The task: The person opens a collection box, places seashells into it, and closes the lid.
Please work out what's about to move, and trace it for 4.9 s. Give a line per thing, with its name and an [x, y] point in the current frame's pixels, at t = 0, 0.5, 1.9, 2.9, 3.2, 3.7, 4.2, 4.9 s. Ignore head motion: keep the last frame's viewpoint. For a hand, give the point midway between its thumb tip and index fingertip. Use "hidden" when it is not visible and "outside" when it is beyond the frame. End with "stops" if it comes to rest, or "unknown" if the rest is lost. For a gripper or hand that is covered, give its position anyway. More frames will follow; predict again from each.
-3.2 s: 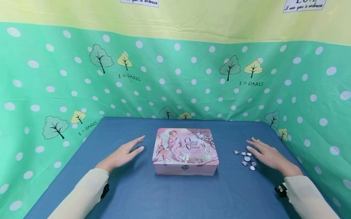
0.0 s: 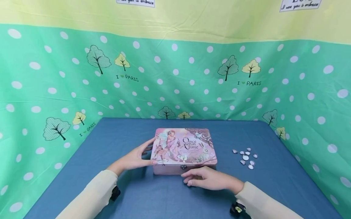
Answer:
left hand: [152, 150] [152, 150] [152, 150] [151, 145] [148, 138] [150, 139] [150, 134] [150, 129]
right hand: [183, 181] [184, 178] [179, 177] [178, 171] [178, 165] [178, 161] [195, 148] [213, 131]

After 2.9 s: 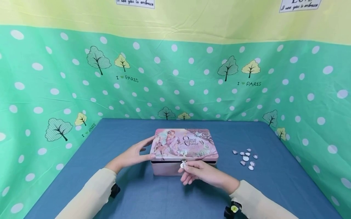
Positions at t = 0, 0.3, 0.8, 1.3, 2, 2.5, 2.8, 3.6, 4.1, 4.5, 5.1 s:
pink tin box with hinged lid: [184, 151] [184, 151] [184, 151] [184, 150] [183, 149] [183, 145] [183, 143] stops
left hand: [151, 145] [148, 138] [150, 139] [150, 135] [150, 129] [150, 124] [150, 123] [151, 117] [152, 116] [153, 116] [156, 116]
right hand: [178, 172] [178, 165] [178, 162] [195, 148] [213, 131] [211, 126] [210, 123] [208, 117] [206, 117] [205, 117] [203, 119]

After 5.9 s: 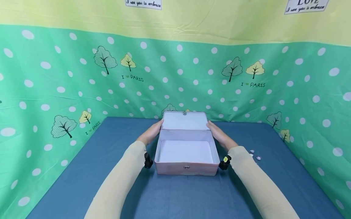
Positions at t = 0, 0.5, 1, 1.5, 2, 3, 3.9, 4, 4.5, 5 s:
left hand: [161, 119] [161, 120] [161, 121] [159, 126] [157, 140] [157, 149] unknown
right hand: [206, 122] [206, 123] [208, 123] [211, 125] [214, 128] [228, 136] [234, 153] [234, 154] [235, 155] [233, 148]

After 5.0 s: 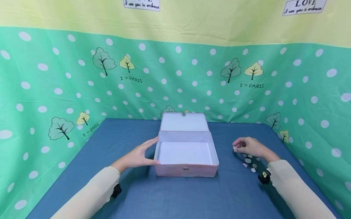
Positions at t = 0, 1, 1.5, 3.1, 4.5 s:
small pale seashell: [235, 148] [211, 133] [194, 130] [167, 147] [167, 147]
right hand: [232, 149] [208, 133] [189, 131] [170, 142] [200, 138]

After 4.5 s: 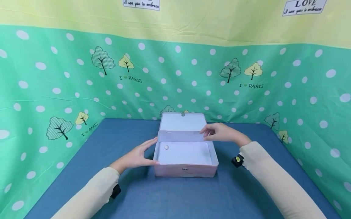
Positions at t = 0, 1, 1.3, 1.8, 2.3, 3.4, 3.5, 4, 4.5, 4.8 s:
small pale seashell: hidden [244, 156] [244, 156] [244, 156] [244, 154] [231, 140] [229, 139] [215, 133] [199, 131] [192, 131]
right hand: [200, 138] [238, 152] [241, 156] [241, 158] [241, 156] [227, 140] [225, 139] [212, 133] [195, 132] [187, 132]

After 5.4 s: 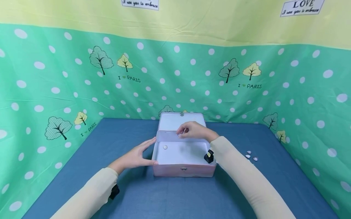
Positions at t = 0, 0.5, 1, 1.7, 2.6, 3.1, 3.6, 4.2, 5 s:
small pale seashell: [180, 135] [175, 139] [170, 145] stops
right hand: [175, 137] [170, 141] [170, 141] [175, 137] [200, 135] [217, 139] [236, 145] [247, 153] [247, 153]

